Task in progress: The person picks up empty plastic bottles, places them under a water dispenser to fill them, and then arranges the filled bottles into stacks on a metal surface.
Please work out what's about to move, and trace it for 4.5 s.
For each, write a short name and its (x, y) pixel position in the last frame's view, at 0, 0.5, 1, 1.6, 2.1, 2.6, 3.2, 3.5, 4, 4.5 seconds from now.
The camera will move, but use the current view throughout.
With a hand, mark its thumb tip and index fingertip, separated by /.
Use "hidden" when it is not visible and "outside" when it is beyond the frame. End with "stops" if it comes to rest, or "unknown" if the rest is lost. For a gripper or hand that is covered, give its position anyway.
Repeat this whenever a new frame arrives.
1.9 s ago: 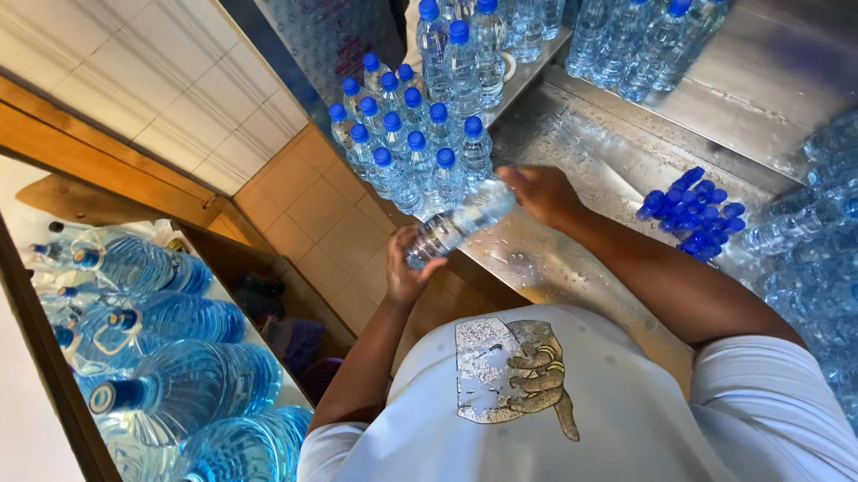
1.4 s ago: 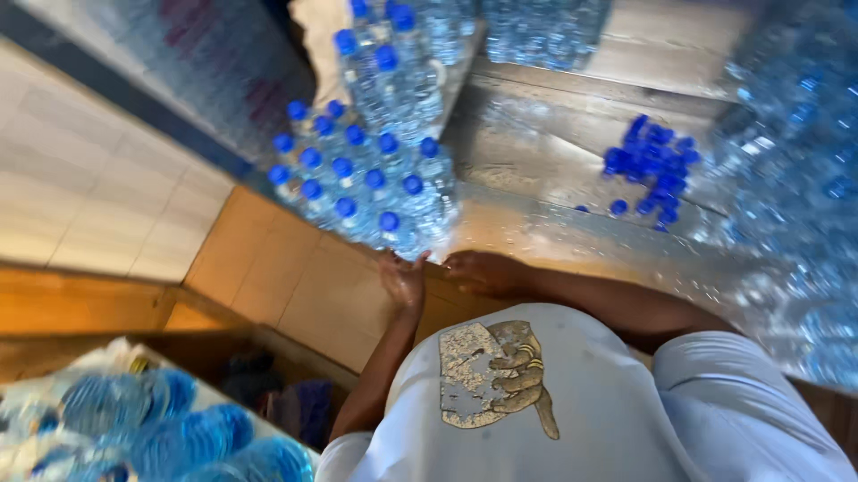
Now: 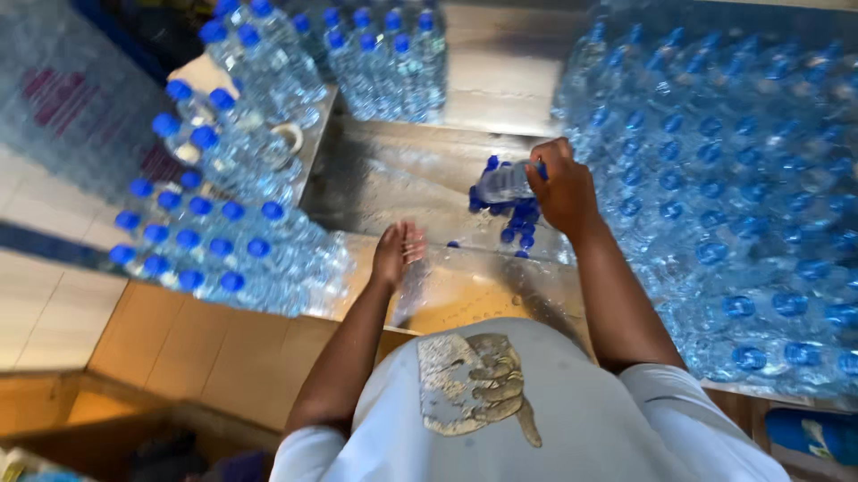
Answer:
clear water bottle with blue cap: (509, 181) (417, 249) (393, 228) (364, 133) (344, 108) (348, 119) stops
clear water bottle with blue cap: hidden hidden hidden hidden hidden hidden (565, 137) (532, 142) (412, 213) (399, 229)
left hand: (401, 223)/(416, 227) (372, 243)/(378, 254) (350, 231)/(357, 237) (386, 226)/(363, 208) (376, 230)/(381, 219) (409, 207)/(417, 205) (444, 223)/(445, 220) (413, 199)/(425, 205) (368, 201)/(374, 209) (364, 226)/(366, 229)
right hand: (532, 166)/(538, 161) (459, 213)/(454, 206) (441, 185)/(454, 196) (351, 161)/(376, 161) (344, 140)/(365, 114) (447, 248)/(454, 242) (586, 109)/(599, 96) (548, 138)/(562, 140) (466, 192)/(463, 181) (447, 196)/(444, 205)

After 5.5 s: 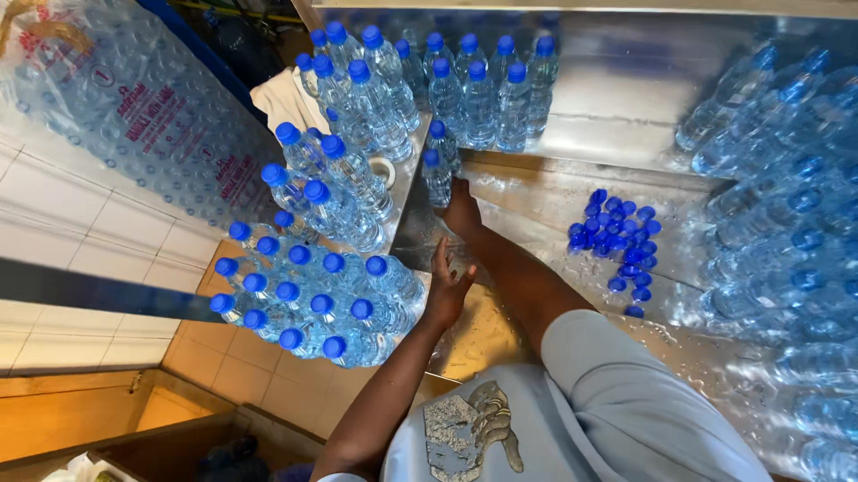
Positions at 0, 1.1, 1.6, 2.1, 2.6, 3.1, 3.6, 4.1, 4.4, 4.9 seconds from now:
clear water bottle with blue cap: hidden hidden (756, 289) (717, 294) (535, 271) (505, 290) (465, 232) (437, 208) (427, 203) (427, 203)
blue bottle cap: hidden (714, 273) (646, 298) stops
left hand: (476, 263)/(443, 237) (585, 269)/(570, 254) (588, 270)/(569, 263) (560, 251)/(556, 256) (470, 243)/(486, 262) (458, 260)/(463, 270) (444, 242)/(443, 235) (427, 211)/(426, 228) (467, 228)/(458, 237) (526, 241)/(523, 242)
right hand: (432, 207)/(451, 175) (708, 288)/(719, 276) (768, 271)/(789, 253) (731, 269)/(735, 258) (598, 253)/(599, 235) (554, 265)/(564, 242) (458, 215)/(468, 204) (528, 193)/(538, 179) (581, 210)/(582, 209) (759, 94)/(768, 89)

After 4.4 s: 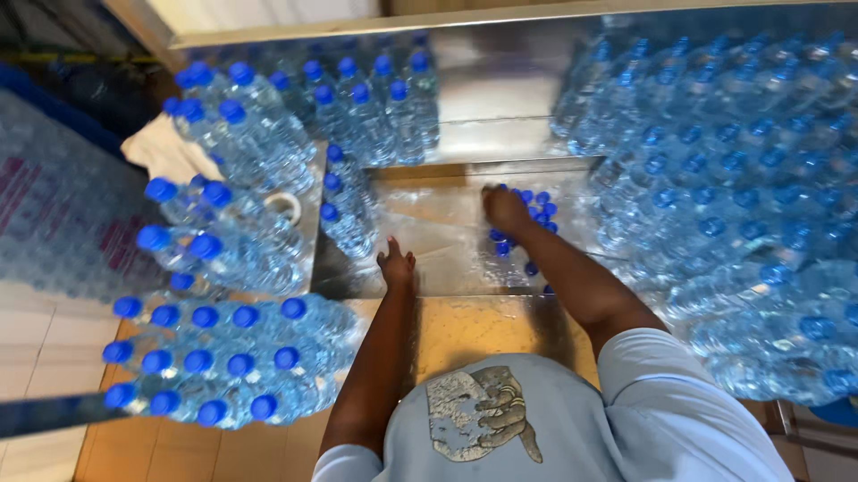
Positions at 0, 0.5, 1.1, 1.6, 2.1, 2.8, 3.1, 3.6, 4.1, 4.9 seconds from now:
clear water bottle with blue cap: hidden (596, 110) (475, 260) (447, 276) (404, 265) (334, 243) (326, 254) stops
clear water bottle with blue cap: hidden (564, 83) (564, 83) (564, 83) (564, 83) (564, 83) (564, 83) (551, 86) (517, 152) (440, 253)
left hand: (387, 236)/(381, 248) (444, 235)/(442, 238) (403, 243)/(410, 240) (391, 271)/(399, 275) (393, 285)/(366, 270) (374, 245)/(355, 248) (416, 242)/(395, 241) (419, 266)/(414, 255) (428, 237)/(434, 238) (392, 261)/(398, 265)
right hand: (487, 198)/(487, 196) (598, 72)/(604, 68) (514, 211)/(498, 216) (483, 218)/(480, 217) (417, 205)/(437, 213) (454, 224)/(458, 209) (490, 226)/(487, 214) (555, 41)/(564, 31) (505, 120)/(512, 112) (468, 208)/(464, 216)

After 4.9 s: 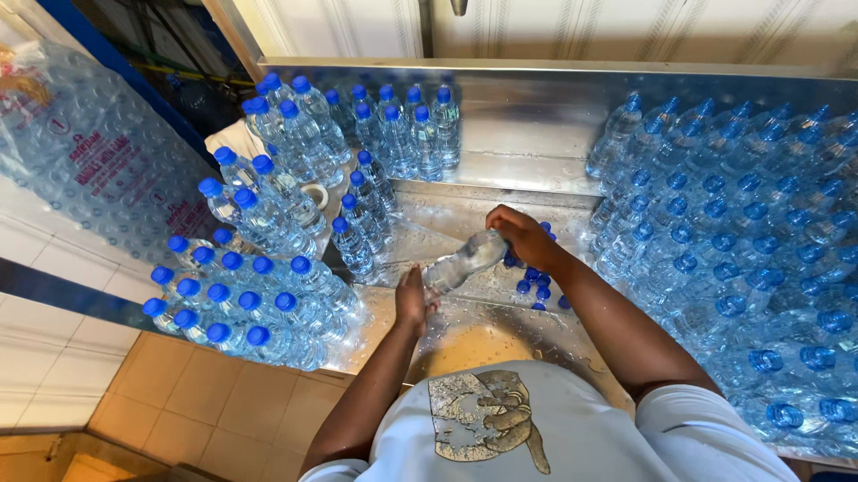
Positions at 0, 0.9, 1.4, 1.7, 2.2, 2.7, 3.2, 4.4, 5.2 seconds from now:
clear water bottle with blue cap: (464, 262) (444, 280) (437, 264) (449, 253) (432, 208) (414, 181) (410, 187) stops
clear water bottle with blue cap: hidden hidden hidden hidden hidden hidden hidden (510, 267) (486, 262)
left hand: (419, 264)/(424, 270) (402, 262)/(405, 272) (394, 251)/(397, 258) (426, 264)/(415, 251) (437, 273)/(436, 250) (445, 256)/(428, 246) (481, 261)/(468, 250) (462, 262)/(465, 265) (450, 260)/(468, 276)
right hand: (495, 223)/(490, 230) (486, 249)/(491, 248) (487, 240)/(491, 236) (485, 222)/(492, 238) (426, 177)/(432, 176) (411, 183)/(420, 158) (523, 272)/(521, 265) (559, 234)/(549, 231) (517, 203)/(517, 218)

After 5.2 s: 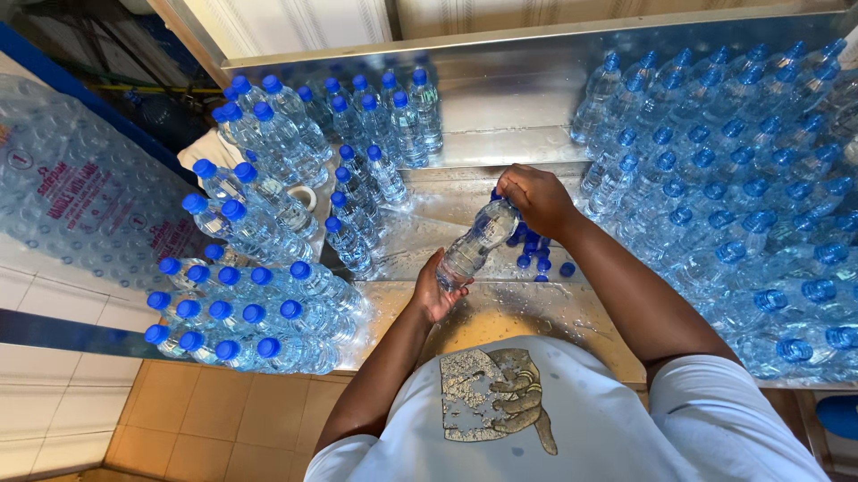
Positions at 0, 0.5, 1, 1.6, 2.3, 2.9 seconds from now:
clear water bottle with blue cap: (477, 242) (467, 247) (447, 247) (426, 217) (387, 203) (387, 203)
left hand: (441, 245)/(461, 260) (432, 238)/(422, 238) (398, 243)/(400, 254) (397, 236)/(381, 232) (427, 239)/(420, 245) (467, 241)/(463, 244)
right hand: (502, 179)/(504, 195) (513, 204)/(497, 210) (488, 202)/(488, 209) (455, 179)/(460, 197) (491, 241)/(492, 235) (622, 160)/(650, 148)

